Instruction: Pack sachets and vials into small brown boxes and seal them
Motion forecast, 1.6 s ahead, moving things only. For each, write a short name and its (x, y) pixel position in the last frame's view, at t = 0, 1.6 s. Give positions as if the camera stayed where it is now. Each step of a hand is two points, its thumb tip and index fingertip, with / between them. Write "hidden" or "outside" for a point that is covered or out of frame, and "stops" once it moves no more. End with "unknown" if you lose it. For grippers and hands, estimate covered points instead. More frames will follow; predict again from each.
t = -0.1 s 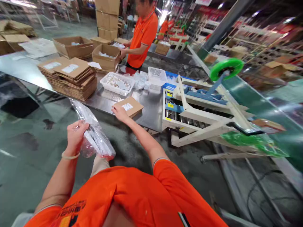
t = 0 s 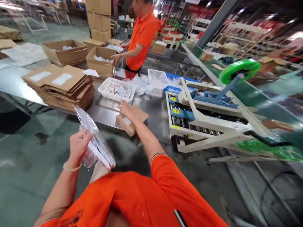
clear plastic bag of sachets: (95, 140) (120, 77)
left hand: (91, 133)/(83, 142) (121, 74)/(115, 77)
right hand: (118, 106)/(118, 102) (129, 86)/(129, 86)

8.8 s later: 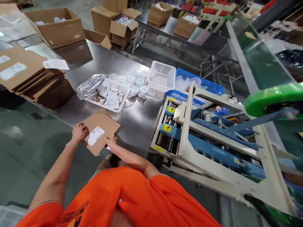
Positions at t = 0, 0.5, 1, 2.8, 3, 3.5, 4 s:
small brown box: hidden (131, 133) (137, 134) (140, 124) (138, 124) (136, 128) (139, 128)
plastic-wrapped white jar: (143, 92) (143, 92) (143, 92) (143, 92) (143, 92) (146, 91) (149, 90)
left hand: (88, 130)/(87, 129) (131, 131)/(129, 128) (136, 124)/(133, 127) (134, 129)/(128, 119) (132, 131)/(134, 117) (129, 135)/(138, 123) (130, 133)/(136, 121)
right hand: (104, 139)/(106, 136) (141, 134)/(137, 130) (144, 143)/(138, 138) (142, 131)/(143, 126) (142, 127)/(143, 129) unknown

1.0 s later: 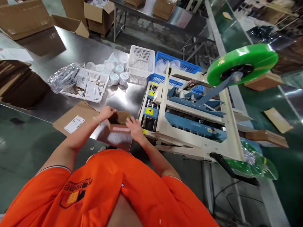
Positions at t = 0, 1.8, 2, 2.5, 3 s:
small brown box: (120, 120) (122, 111) (121, 112) (120, 116) (123, 115)
left hand: (117, 111)/(116, 115) (117, 116)/(111, 108) (116, 119)/(116, 104) (115, 123)/(121, 110) (115, 121)/(119, 109)
right hand: (127, 127)/(122, 124) (125, 116)/(126, 112) (126, 114)/(127, 115) unknown

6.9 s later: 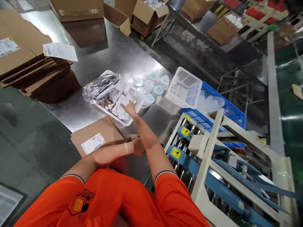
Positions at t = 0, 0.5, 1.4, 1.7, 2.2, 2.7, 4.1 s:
small brown box: (149, 146) (148, 146) (158, 175) (163, 177) (164, 177) (155, 160) (185, 146)
white sachet: (122, 107) (148, 109) (147, 135) (147, 143) (159, 145) (144, 144) hidden
right hand: (122, 104)/(130, 102) (145, 114)/(144, 110) unknown

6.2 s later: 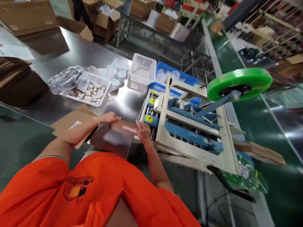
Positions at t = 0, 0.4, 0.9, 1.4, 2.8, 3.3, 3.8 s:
small brown box: (125, 127) (129, 130) (127, 133) (127, 131) (119, 125) (126, 128) (124, 129)
plastic-wrapped white jar: (115, 84) (115, 84) (115, 84) (115, 84) hidden (131, 87) (124, 126)
right hand: (136, 129)/(134, 123) (125, 138)/(120, 135) (127, 133)/(125, 138) (127, 130)/(125, 135) unknown

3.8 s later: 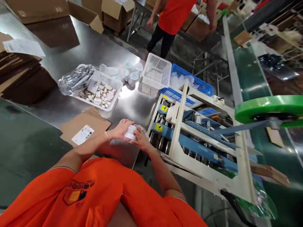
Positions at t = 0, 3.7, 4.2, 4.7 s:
small brown box: (133, 137) (131, 134) stops
white sachet: hidden (133, 124) (124, 129) (129, 132)
left hand: (130, 141)/(135, 124) (122, 122)/(121, 123) (123, 123)/(118, 122) (129, 136)/(123, 133)
right hand: (128, 141)/(131, 136) (135, 122)/(137, 121) (127, 132)/(123, 129) (133, 135)/(132, 134)

